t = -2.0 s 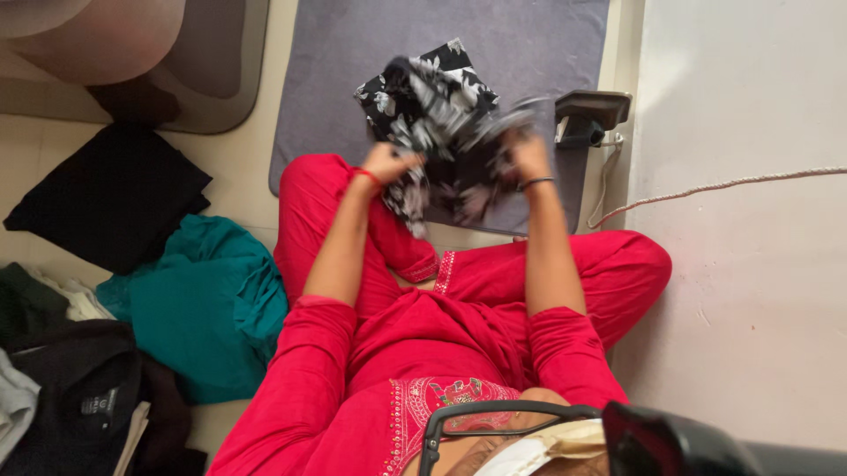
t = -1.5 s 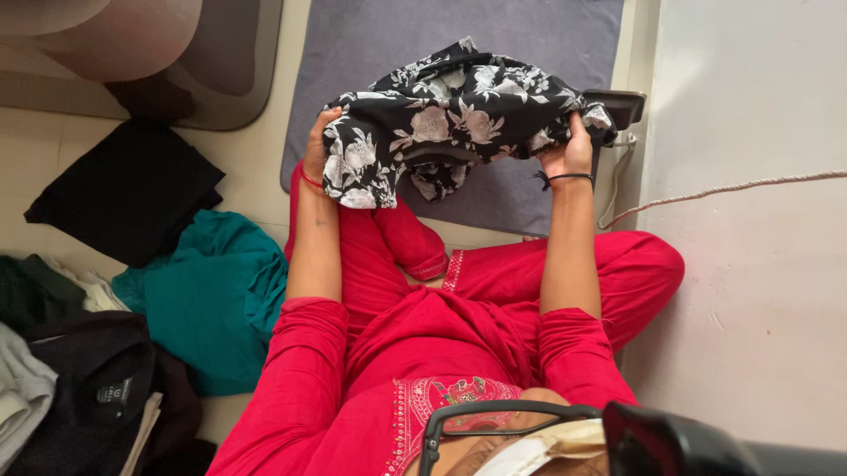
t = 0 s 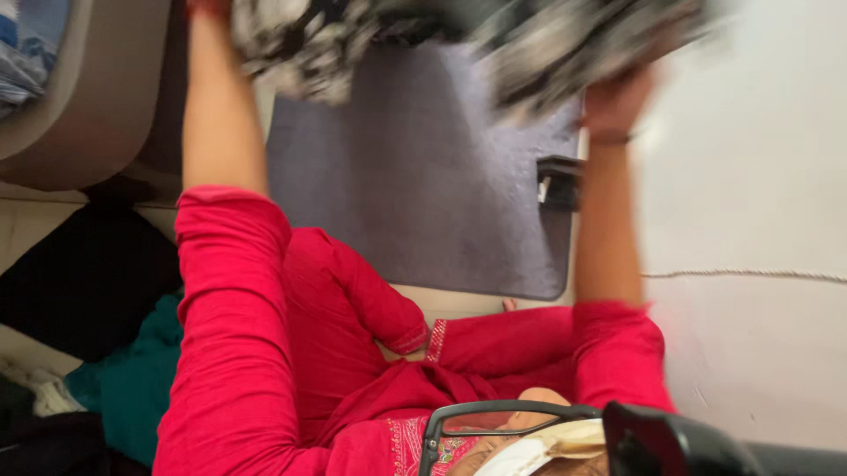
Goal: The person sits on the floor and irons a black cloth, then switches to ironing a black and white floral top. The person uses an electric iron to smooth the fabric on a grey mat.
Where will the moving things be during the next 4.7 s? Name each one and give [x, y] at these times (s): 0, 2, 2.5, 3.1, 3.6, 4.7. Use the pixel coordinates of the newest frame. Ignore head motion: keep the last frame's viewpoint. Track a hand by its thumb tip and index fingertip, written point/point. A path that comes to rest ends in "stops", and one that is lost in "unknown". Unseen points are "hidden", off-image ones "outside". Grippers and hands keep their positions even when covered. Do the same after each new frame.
black and white floral top: [503, 29] [430, 60] [420, 90] [420, 119] [423, 134] [444, 140]
left hand: [266, 38]/outside [381, 119]/[363, 103] [407, 157]/[404, 156] [369, 160]/[353, 149] [464, 232]/[460, 241] [497, 280]/[497, 274]

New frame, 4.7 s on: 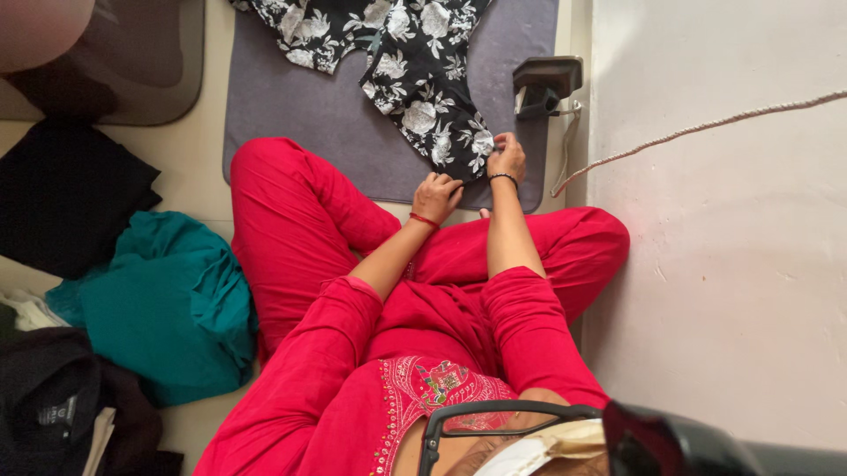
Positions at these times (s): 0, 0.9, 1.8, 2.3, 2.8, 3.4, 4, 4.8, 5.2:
black and white floral top: [404, 37] [415, 39] [403, 23] outside outside [391, 9] stops
black electric iron: [545, 83] [549, 85] [453, 127] [445, 134] [437, 99] [451, 140] [458, 137] [447, 107] [448, 113]
left hand: [460, 190]/[460, 183] [465, 191]/[463, 185] [387, 150]/[389, 138] [369, 83]/[368, 88] [352, 55]/[348, 54] [369, 108]/[366, 101] [375, 119]/[374, 113] [381, 124]/[381, 121] [384, 126]/[386, 128]
right hand: [498, 155]/[500, 141] [533, 124]/[560, 111] [454, 92]/[457, 106] [446, 88]/[451, 103] [435, 51]/[439, 63] [447, 101]/[455, 114] [459, 95]/[463, 106] [450, 58]/[455, 74] [447, 66]/[453, 82]

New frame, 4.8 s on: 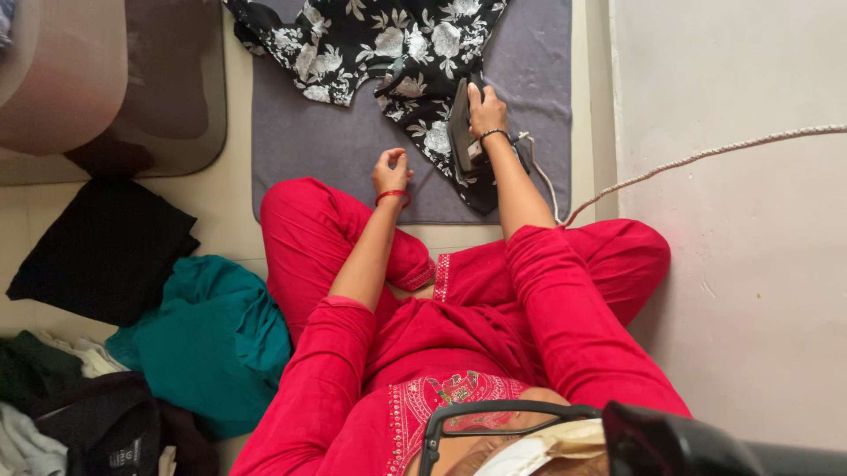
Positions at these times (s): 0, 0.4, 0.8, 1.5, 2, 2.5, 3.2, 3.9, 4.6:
black and white floral top: [408, 37] [408, 37] [408, 37] [405, 57] [409, 56] [404, 64] [393, 50] [393, 50] [389, 25]
black electric iron: [468, 128] [469, 136] [471, 170] [458, 146] [459, 155] [456, 154] [455, 162] [430, 146] [457, 180]
left hand: [403, 155]/[403, 152] [406, 157]/[408, 157] [410, 143]/[415, 152] [416, 150]/[416, 155] [445, 176]/[442, 184] [444, 180]/[436, 186] [410, 154]/[404, 163] [380, 128]/[381, 128] [391, 110]/[393, 121]
right hand: [470, 84]/[476, 98] [467, 93]/[474, 106] [465, 136]/[475, 147] [452, 108]/[459, 118] [450, 119]/[458, 121] [447, 117]/[458, 126] [442, 132]/[452, 136] [414, 119]/[426, 123] [442, 161]/[448, 154]

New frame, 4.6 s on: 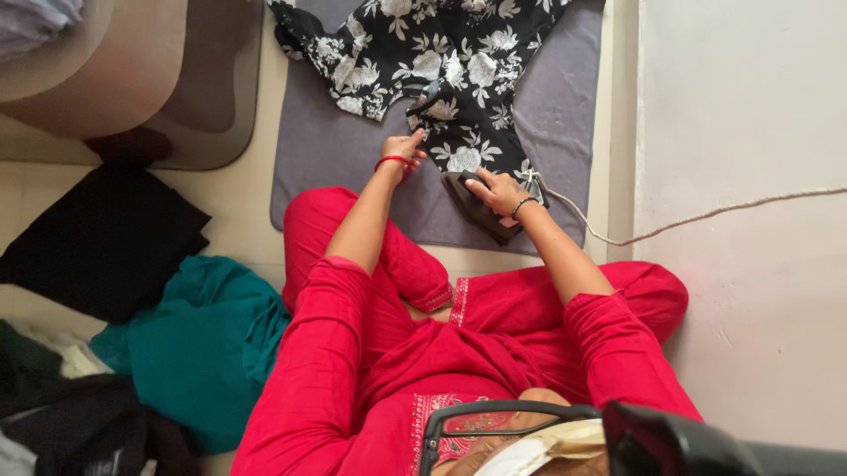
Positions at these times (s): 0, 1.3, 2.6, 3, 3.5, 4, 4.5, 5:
black electric iron: [482, 205] [493, 149] [524, 204] [512, 167] [498, 187] [499, 182] [502, 177] [498, 164]
left hand: [421, 132]/[421, 142] [419, 154]/[415, 150] [432, 179]/[430, 175] [433, 177]/[431, 174] [454, 146]/[454, 142] [508, 113]/[515, 110] [511, 112]/[512, 107] [474, 88]/[471, 87]
right hand: [470, 185]/[475, 179] [475, 137]/[488, 131] [509, 193]/[517, 184] [510, 127]/[519, 139] [506, 146]/[506, 164] [513, 141]/[508, 160] [512, 136]/[509, 157] [510, 122]/[507, 146]

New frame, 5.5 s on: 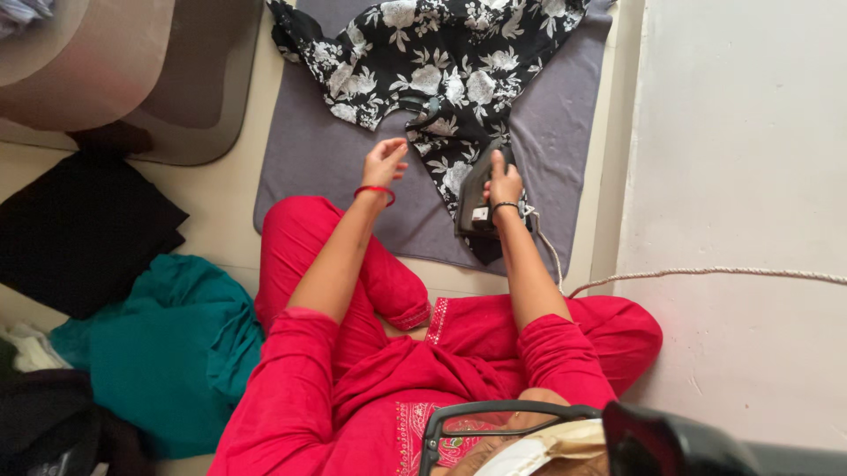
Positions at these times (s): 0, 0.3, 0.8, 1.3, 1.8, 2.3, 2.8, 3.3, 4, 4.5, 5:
black and white floral top: [443, 59] [443, 59] [443, 59] [443, 59] [443, 59] [443, 59] [443, 59] [443, 59] [451, 73] [471, 83] [476, 88]
black electric iron: [482, 193] [482, 165] [464, 203] [474, 216] [540, 193] [587, 137] [579, 163] stops
left hand: [405, 147]/[404, 143] [412, 145]/[408, 141] [408, 145]/[405, 143] [392, 169]/[384, 143] [442, 219]/[450, 212] [478, 254]/[493, 245] [492, 274]/[502, 257] [505, 263]/[508, 226] [505, 253]/[507, 248] [532, 283]/[533, 277] [446, 188]/[447, 183]
right hand: [500, 149]/[493, 170] [496, 122]/[492, 144] [458, 168]/[466, 187] [458, 183]/[469, 195] [531, 172]/[542, 173] [579, 150]/[588, 145] [555, 166]/[601, 163] [542, 177]/[579, 186] [531, 183]/[550, 192] [543, 173]/[574, 187] [547, 174]/[571, 193]

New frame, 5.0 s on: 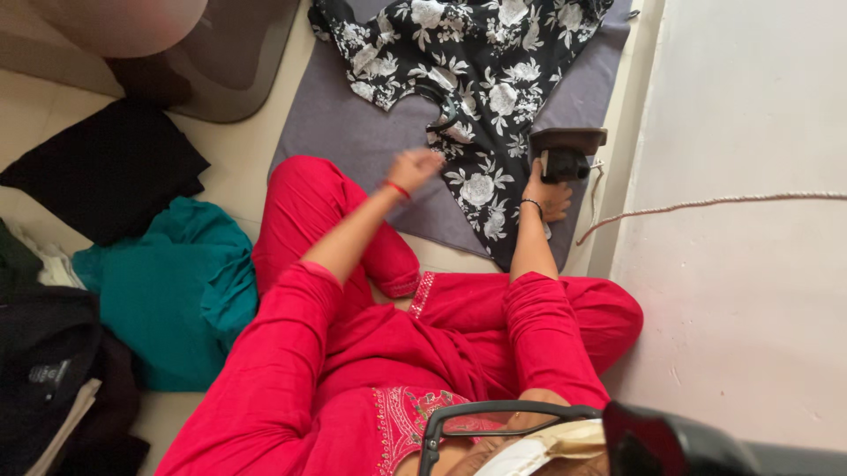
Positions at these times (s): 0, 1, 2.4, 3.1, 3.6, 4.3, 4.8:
black and white floral top: [474, 69] [467, 62] [458, 101] [459, 105] [456, 76] stops
black electric iron: [566, 151] [566, 151] [566, 151] [574, 140] [459, 168] [471, 138] [459, 171]
left hand: [437, 163]/[439, 159] [370, 84]/[370, 95] [353, 124]/[329, 95] [423, 201]/[415, 195] [404, 171]/[395, 158] [393, 137]/[390, 133] [511, 85]/[526, 82]
right hand: [535, 160]/[558, 183] [529, 161]/[546, 188] [537, 213]/[550, 206] [558, 146]/[572, 140] [478, 138]/[479, 149] [493, 111]/[494, 123] [488, 136]/[490, 147]

